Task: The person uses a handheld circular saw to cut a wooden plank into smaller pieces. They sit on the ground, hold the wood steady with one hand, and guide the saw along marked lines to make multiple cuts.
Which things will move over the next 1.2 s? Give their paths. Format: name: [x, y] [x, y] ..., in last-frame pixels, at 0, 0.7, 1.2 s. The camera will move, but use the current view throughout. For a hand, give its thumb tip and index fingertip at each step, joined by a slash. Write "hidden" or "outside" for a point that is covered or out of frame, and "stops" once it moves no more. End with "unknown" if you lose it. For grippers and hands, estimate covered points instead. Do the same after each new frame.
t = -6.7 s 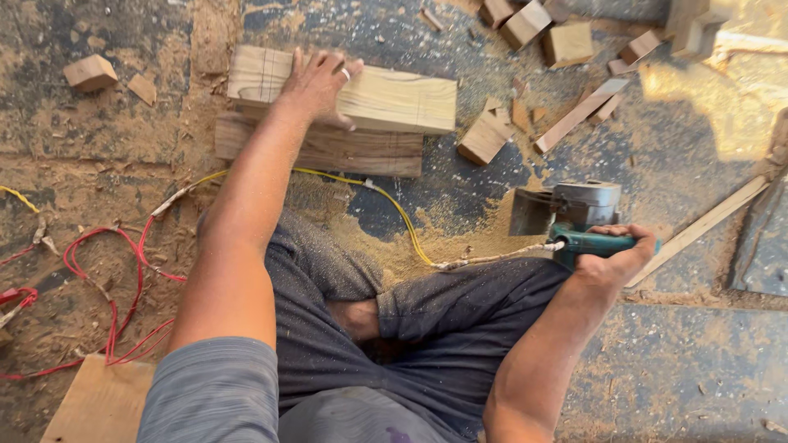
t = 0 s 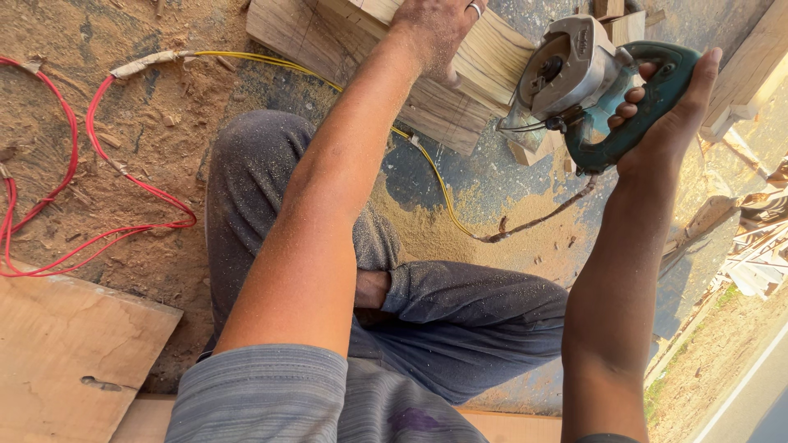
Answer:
teal and silver circular saw: [597, 89] [623, 48] [615, 166]
pale wooden plank with wavy grain: [446, 31] [434, 26] [426, 19]
left hand: [451, 76]/outside [444, 79]/outside [429, 68]/outside
right hand: [719, 67]/[651, 73] [751, 24]/[678, 29] [717, 176]/[671, 166]

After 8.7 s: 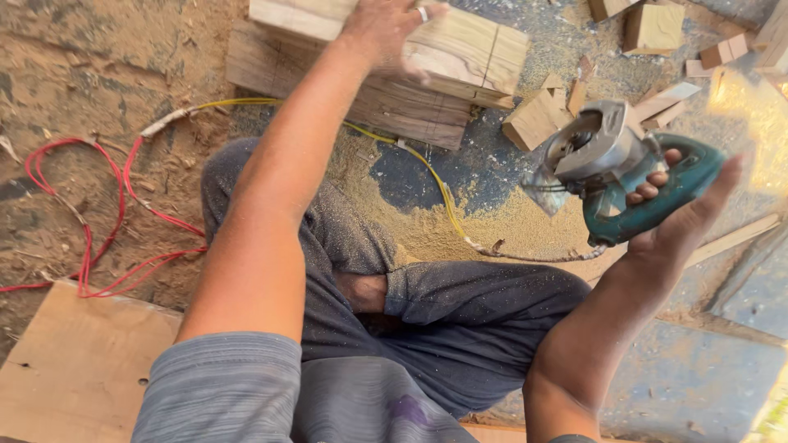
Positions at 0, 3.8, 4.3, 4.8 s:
teal and silver circular saw: [622, 166] [554, 114] [554, 108] [558, 99]
pale wooden plank with wavy grain: [392, 31] hidden hidden [448, 68]
right hand: [741, 165]/[677, 160] [654, 85]/[595, 94] [655, 73]/[596, 83] [663, 57]/[604, 73]

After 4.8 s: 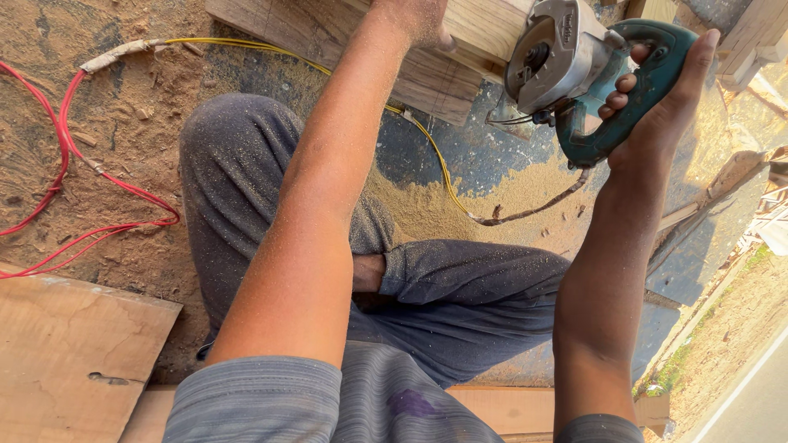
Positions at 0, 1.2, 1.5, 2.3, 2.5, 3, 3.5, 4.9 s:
teal and silver circular saw: [590, 78] [598, 56] [601, 52] outside [639, 18] [615, 178] [610, 228] [603, 187]
pale wooden plank with wavy grain: [462, 17] [453, 7] [452, 8] outside outside outside outside outside
left hand: [447, 46]/[433, 8] [446, 51]/outside [442, 52]/outside [437, 56]/outside [436, 54]/outside outside outside [417, 50]/outside
right hand: [715, 54]/[640, 58] [729, 25]/[653, 39] [735, 18]/[659, 36] outside [785, 5]/[699, 6] [690, 177]/[670, 181] [675, 241]/[656, 246] [652, 192]/[644, 178]

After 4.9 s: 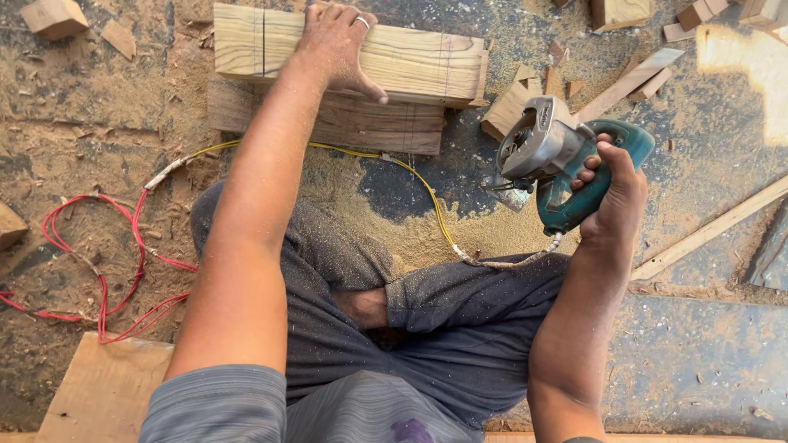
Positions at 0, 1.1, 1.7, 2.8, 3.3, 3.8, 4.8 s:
teal and silver circular saw: [564, 158] [560, 171] [530, 145] [505, 138] [501, 125] [496, 115] [499, 109]
pale wooden plank with wavy grain: [351, 54] [359, 58] [358, 57] [367, 67] hidden hidden [403, 70]
left hand: [380, 109]/[369, 15] [402, 108]/[389, 21] [411, 100]/[392, 16] [396, 100]/[404, 28] unknown
right hand: [607, 146]/[604, 137] [600, 151]/[597, 144] [632, 124]/[573, 127] [591, 91]/[542, 108] [577, 72]/[536, 100] [581, 64]/[530, 90] [580, 44]/[533, 77]

